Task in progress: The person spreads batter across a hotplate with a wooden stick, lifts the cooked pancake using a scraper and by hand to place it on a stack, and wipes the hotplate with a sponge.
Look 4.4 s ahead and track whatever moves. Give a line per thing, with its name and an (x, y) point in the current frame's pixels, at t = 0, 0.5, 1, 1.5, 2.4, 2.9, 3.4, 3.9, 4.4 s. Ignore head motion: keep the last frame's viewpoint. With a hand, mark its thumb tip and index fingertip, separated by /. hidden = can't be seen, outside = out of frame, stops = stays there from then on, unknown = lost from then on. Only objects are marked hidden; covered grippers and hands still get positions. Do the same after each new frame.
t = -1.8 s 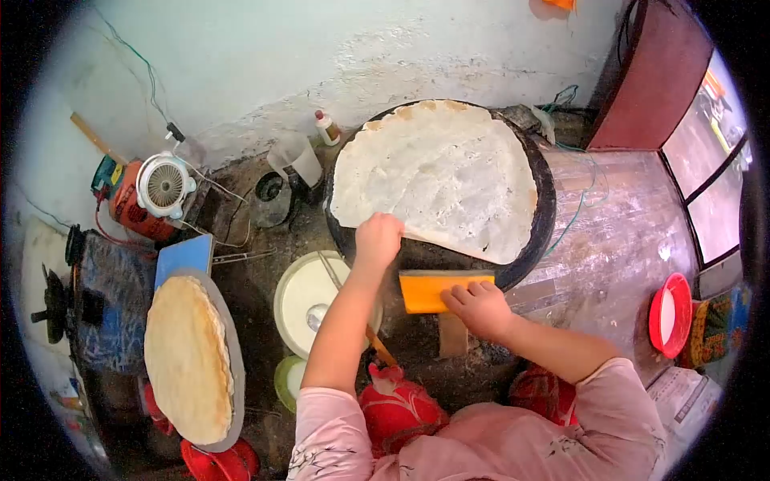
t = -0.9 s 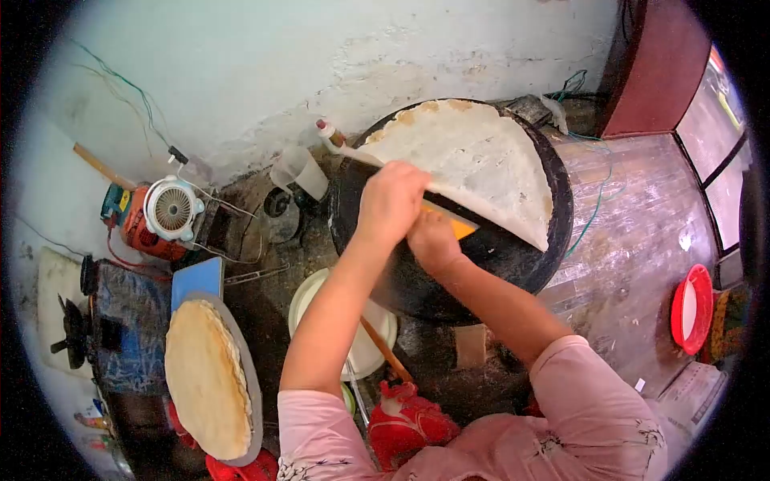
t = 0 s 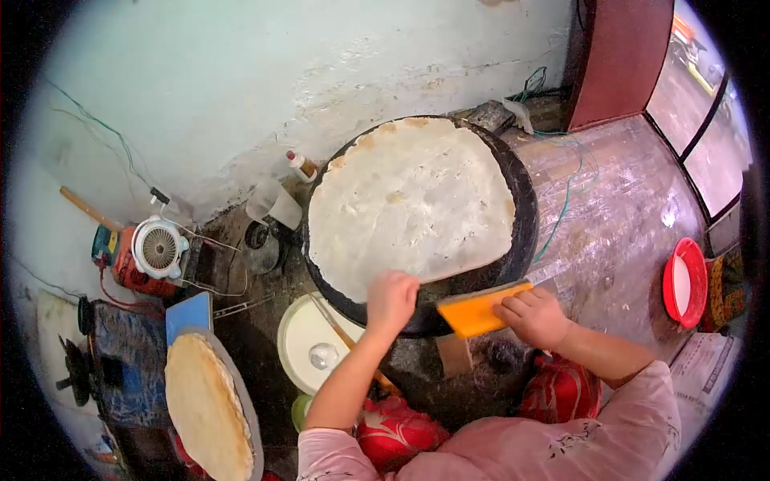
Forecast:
large thin pancake: (411, 204) (410, 157) (409, 221) (404, 241) (248, 273) (186, 406) (215, 405) stops
orange scraper with metal edge: (484, 309) (416, 203) (554, 175) (519, 272) (197, 229) (244, 443) (361, 352) (234, 384) (206, 395)
left hand: (414, 288)/(414, 281) (374, 144)/(372, 144) (411, 321)/(413, 306) (334, 312)/(332, 315) (116, 333)/(117, 330) outside (222, 479)/(218, 474) (261, 456)/(236, 440) (208, 419)/(210, 419)
right hand: (511, 318)/(501, 305) (434, 205)/(432, 199) (570, 193)/(572, 183) (539, 241)/(532, 228) (120, 206)/(118, 197) (198, 426)/(180, 427) (318, 336)/(321, 327) (233, 401)/(231, 393) (312, 398)/(319, 394)

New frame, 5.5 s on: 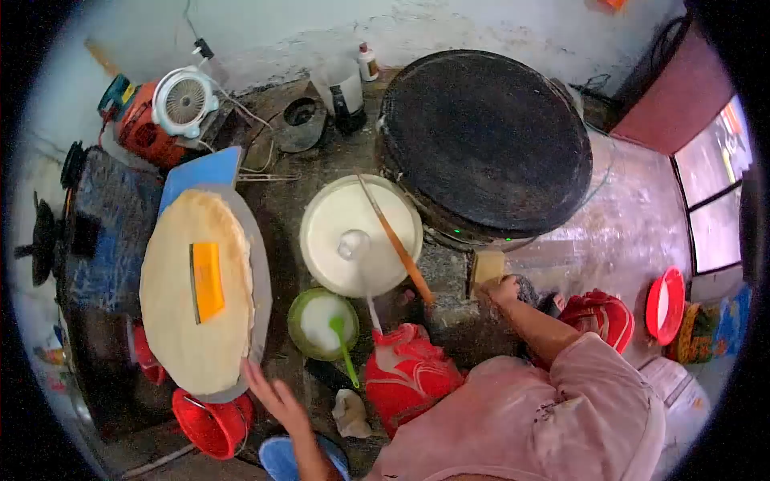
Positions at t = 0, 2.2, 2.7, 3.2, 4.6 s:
tan sponge block: (487, 272) hidden (421, 61) (482, 297) (477, 282)
long wooden spreading stick: (396, 242) (396, 242) (396, 242) (396, 242) (457, 150)

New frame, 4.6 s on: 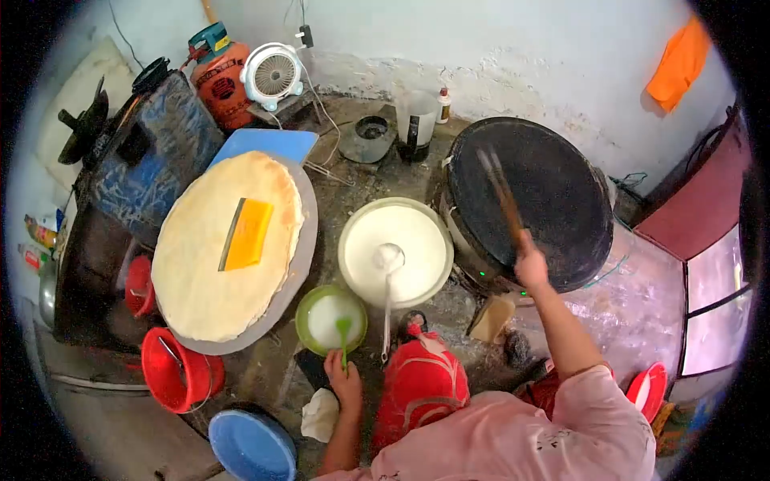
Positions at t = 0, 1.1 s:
long wooden spreading stick: (505, 202) (495, 224)
right hand: (520, 254)/(522, 230) (509, 292)/(512, 269)

